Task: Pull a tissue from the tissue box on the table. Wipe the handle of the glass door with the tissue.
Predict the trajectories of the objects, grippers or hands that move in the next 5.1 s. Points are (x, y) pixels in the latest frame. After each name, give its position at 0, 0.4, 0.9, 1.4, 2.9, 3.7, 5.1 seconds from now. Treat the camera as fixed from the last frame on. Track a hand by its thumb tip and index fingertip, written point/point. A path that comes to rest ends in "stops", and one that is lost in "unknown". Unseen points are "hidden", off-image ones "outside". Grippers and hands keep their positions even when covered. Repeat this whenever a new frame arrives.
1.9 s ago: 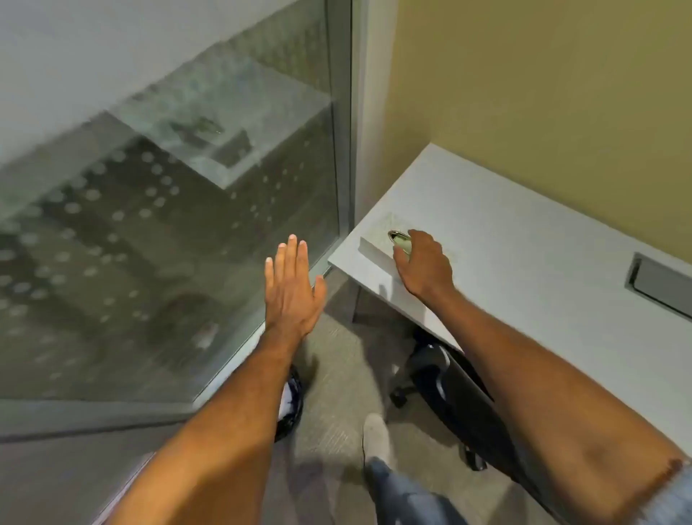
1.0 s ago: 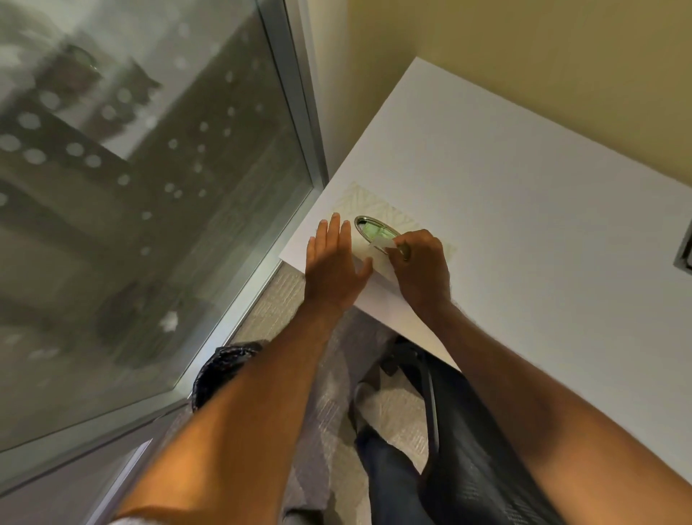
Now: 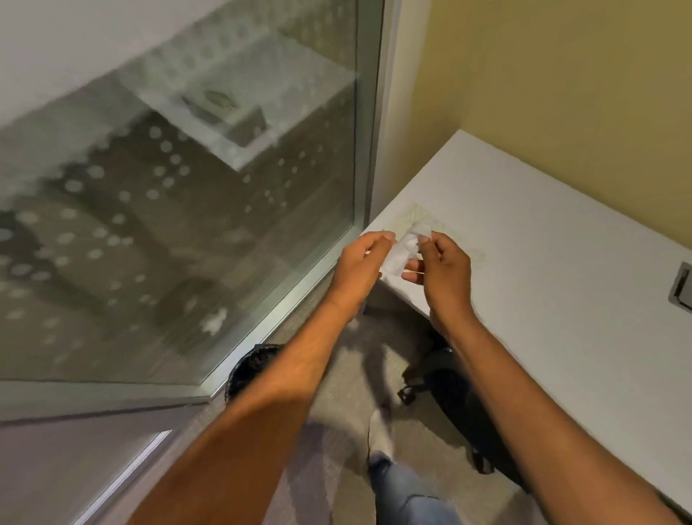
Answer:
white paper tissue: (403, 250) (147, 464) outside outside outside outside outside
left hand: (389, 239)/(395, 240) (158, 489)/(171, 464) outside outside outside unknown
right hand: (423, 238)/(407, 239) (152, 476)/(153, 474) outside outside outside outside outside

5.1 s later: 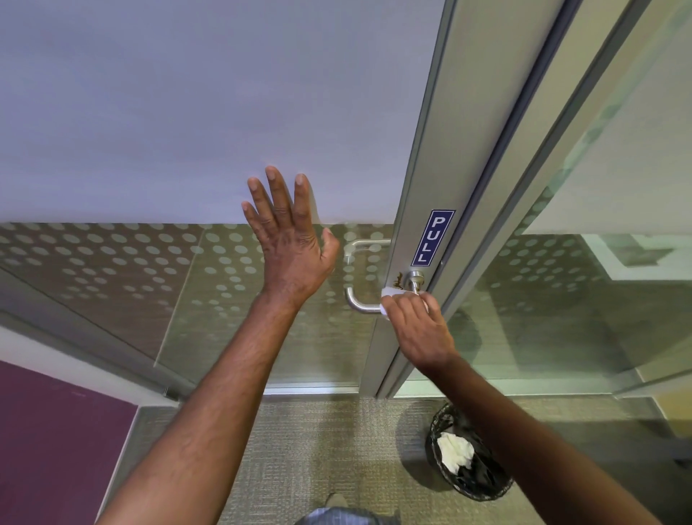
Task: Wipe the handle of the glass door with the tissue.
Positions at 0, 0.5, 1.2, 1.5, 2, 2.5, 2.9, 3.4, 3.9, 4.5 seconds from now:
white paper tissue: (391, 297) (365, 310) (393, 297) (411, 302) (400, 308) (397, 306) (397, 304) (400, 307) (429, 292) (417, 301)
left hand: (322, 231)/(290, 171) (324, 232)/(293, 167) (323, 231)/(293, 170) (323, 230)/(296, 172) (342, 221)/(348, 163) stops
right hand: (400, 309)/(391, 296) (361, 310)/(380, 308) (394, 327)/(392, 298) (414, 309)/(420, 292) (417, 286)/(404, 291) (411, 297)/(403, 289) (421, 284)/(403, 288) (415, 305)/(406, 302) (427, 303)/(425, 285) (412, 295)/(406, 291)

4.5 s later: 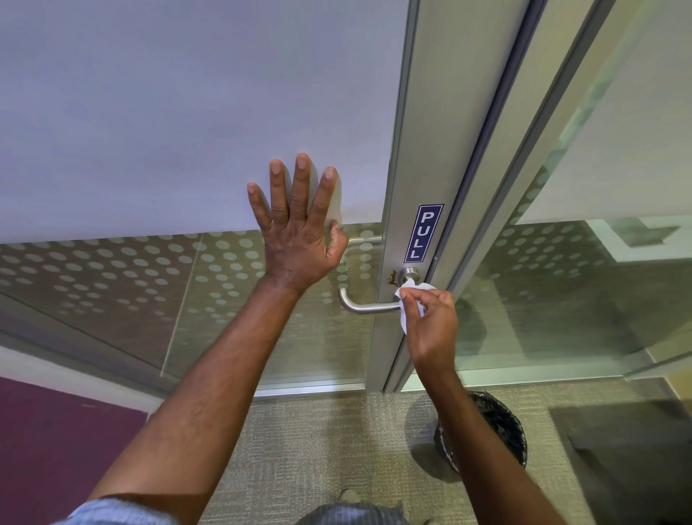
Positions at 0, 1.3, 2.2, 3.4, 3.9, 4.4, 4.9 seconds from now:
white paper tissue: (412, 299) (419, 292) (424, 274) (405, 289) (385, 289) (379, 292) (392, 332)
right hand: (407, 293)/(401, 289) (422, 292)/(421, 280) (417, 303)/(424, 278) (405, 310)/(415, 286) (397, 310)/(401, 286) (386, 317)/(389, 294) (395, 331)/(393, 326)

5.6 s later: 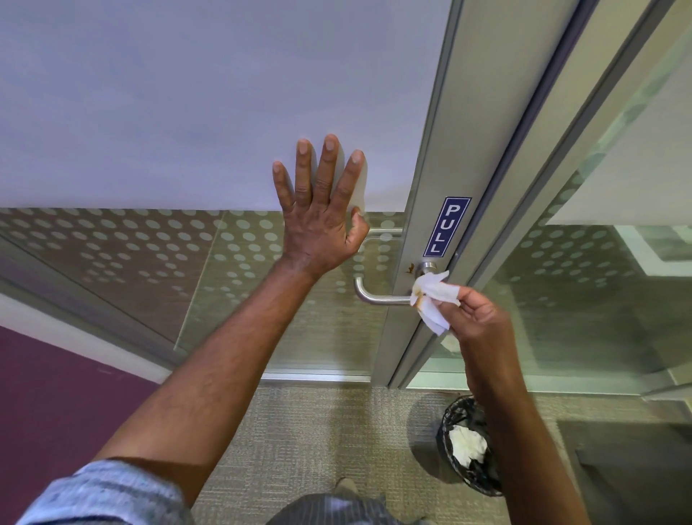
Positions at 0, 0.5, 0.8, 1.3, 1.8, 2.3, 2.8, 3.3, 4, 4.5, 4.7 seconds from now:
white paper tissue: (431, 298) (410, 279) (413, 279) (419, 281) (415, 283) (405, 282) (394, 276) (395, 273) (405, 261) (405, 248) (396, 277)
right hand: (438, 300)/(435, 281) (417, 277)/(429, 267) (414, 283)/(414, 263) (421, 273)/(431, 276) (413, 285)/(406, 272) (418, 282)/(416, 279) (406, 278)/(412, 269) (396, 287)/(404, 271) (396, 294)/(415, 263) (399, 275)/(418, 250) (390, 285)/(405, 279)

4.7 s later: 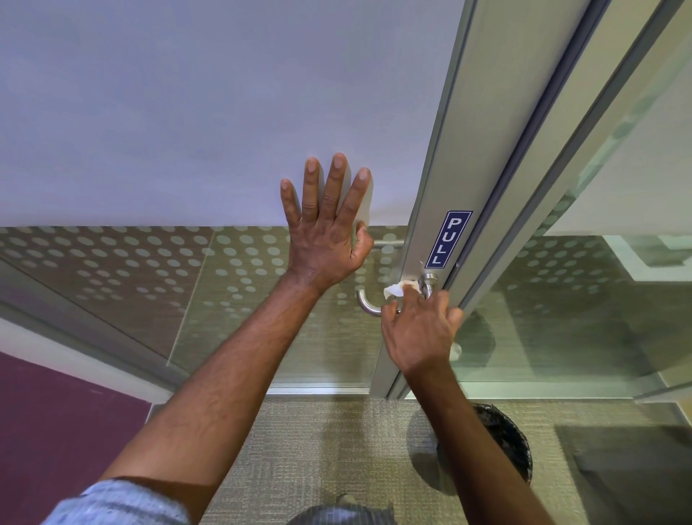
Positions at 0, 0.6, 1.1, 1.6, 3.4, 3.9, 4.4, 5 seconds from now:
white paper tissue: (399, 289) (400, 289) (400, 291) (403, 277) (406, 290) (421, 290) (437, 291) (441, 280)
right hand: (394, 297)/(408, 290) (402, 296)/(412, 283) (405, 291)/(413, 282) (411, 289)/(414, 274) (434, 318)/(411, 296) unknown

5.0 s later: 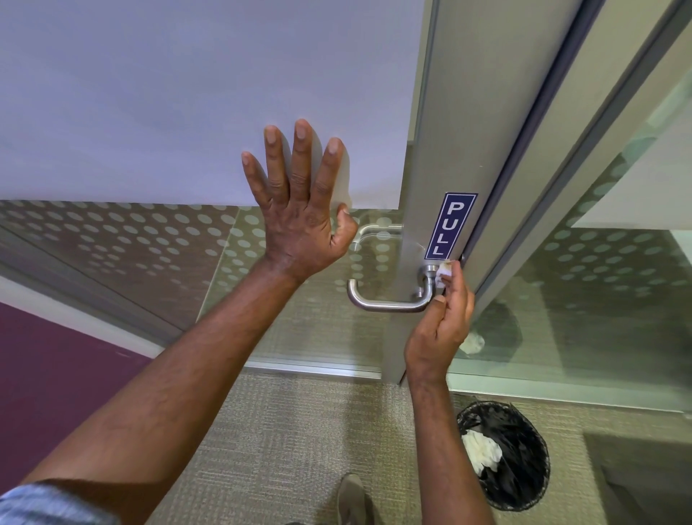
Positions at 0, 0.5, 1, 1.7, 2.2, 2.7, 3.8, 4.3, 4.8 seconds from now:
white paper tissue: (443, 274) (443, 283) (413, 244) (410, 251) (401, 269) (396, 271) (363, 308) (411, 303) (363, 307)
right hand: (443, 298)/(455, 264) (442, 295)/(453, 273) (411, 256)/(411, 236) (412, 274)/(406, 252) (407, 286)/(396, 262) (409, 283)/(394, 260) (363, 307)/(362, 291) (405, 317)/(407, 305) (358, 318)/(365, 309)

